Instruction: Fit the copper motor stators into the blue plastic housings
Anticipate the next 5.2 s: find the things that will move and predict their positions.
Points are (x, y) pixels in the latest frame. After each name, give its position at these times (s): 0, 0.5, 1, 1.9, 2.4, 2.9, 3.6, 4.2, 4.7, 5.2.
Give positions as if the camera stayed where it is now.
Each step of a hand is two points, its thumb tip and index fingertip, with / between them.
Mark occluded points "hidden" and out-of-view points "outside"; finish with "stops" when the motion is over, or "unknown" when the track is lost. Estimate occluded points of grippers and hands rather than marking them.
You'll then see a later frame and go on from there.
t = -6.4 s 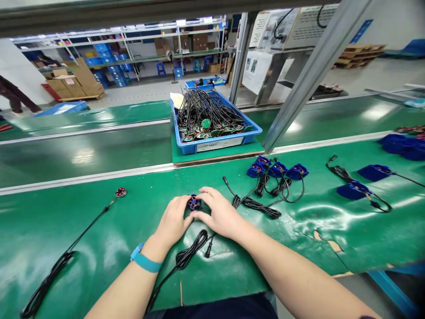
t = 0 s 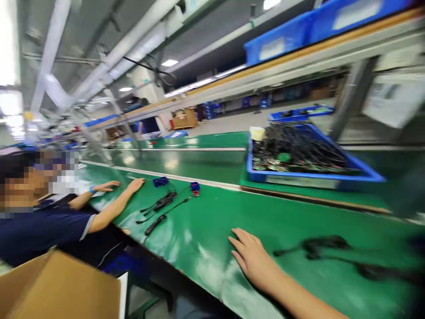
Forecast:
copper stator with black cable: (196, 194) (196, 194) (196, 194) (223, 216) (244, 224) (298, 227) (273, 205) (284, 226) (280, 226) (264, 224)
blue plastic housing: hidden hidden hidden (253, 206) (253, 206) (249, 204) (245, 201) (254, 222) (258, 227) (257, 227)
blue plastic housing: hidden hidden (263, 228) (233, 209) (238, 208) (235, 207) (230, 206) stops
blue plastic housing: hidden hidden (252, 210) (229, 194) stops
right hand: (237, 251)/(229, 240) (246, 235)/(258, 220) (387, 279)/(379, 264) (245, 227)/(245, 228) (241, 228)/(248, 226) (296, 219)/(299, 224) (269, 209)/(272, 206) (282, 224)/(287, 224) (277, 231)/(278, 223) (260, 231)/(260, 221)

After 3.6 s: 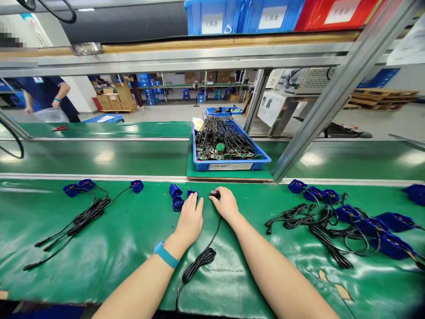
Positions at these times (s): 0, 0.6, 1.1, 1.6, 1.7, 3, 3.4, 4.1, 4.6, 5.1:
copper stator with black cable: (214, 194) (224, 211) (221, 211) (210, 216) (209, 215) (204, 219) (202, 218) (205, 219) stops
blue plastic housing: (192, 196) (201, 214) (204, 218) (204, 219) (204, 217) (204, 219) (202, 219) (203, 219) stops
left hand: (198, 214)/(202, 200) (206, 222)/(203, 204) (203, 224)/(205, 209) (206, 225)/(207, 213) (205, 225)/(207, 212) (211, 229)/(206, 211) (203, 225)/(205, 208) (204, 222)/(201, 205) (207, 229)/(204, 206) (207, 230)/(207, 217)
right hand: (211, 197)/(213, 194) (222, 209)/(225, 207) (218, 216)/(218, 209) (207, 223)/(206, 213) (207, 223)/(206, 212) unknown

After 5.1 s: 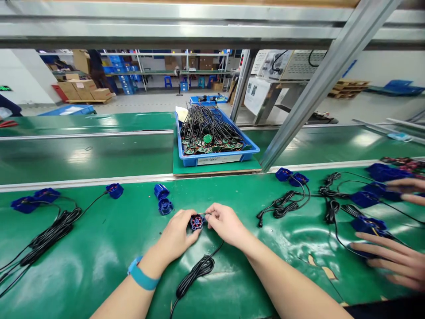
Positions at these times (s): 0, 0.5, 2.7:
right hand: (208, 216)/(206, 218) (206, 212)/(204, 206) (203, 214)/(202, 211)

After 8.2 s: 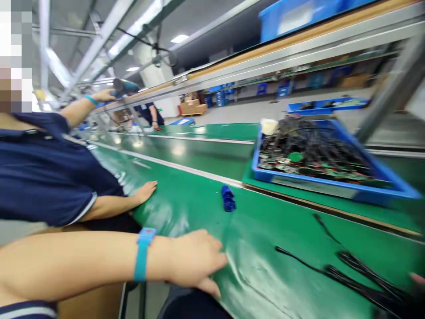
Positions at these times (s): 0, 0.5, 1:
open cardboard box: (83, 300) outside outside

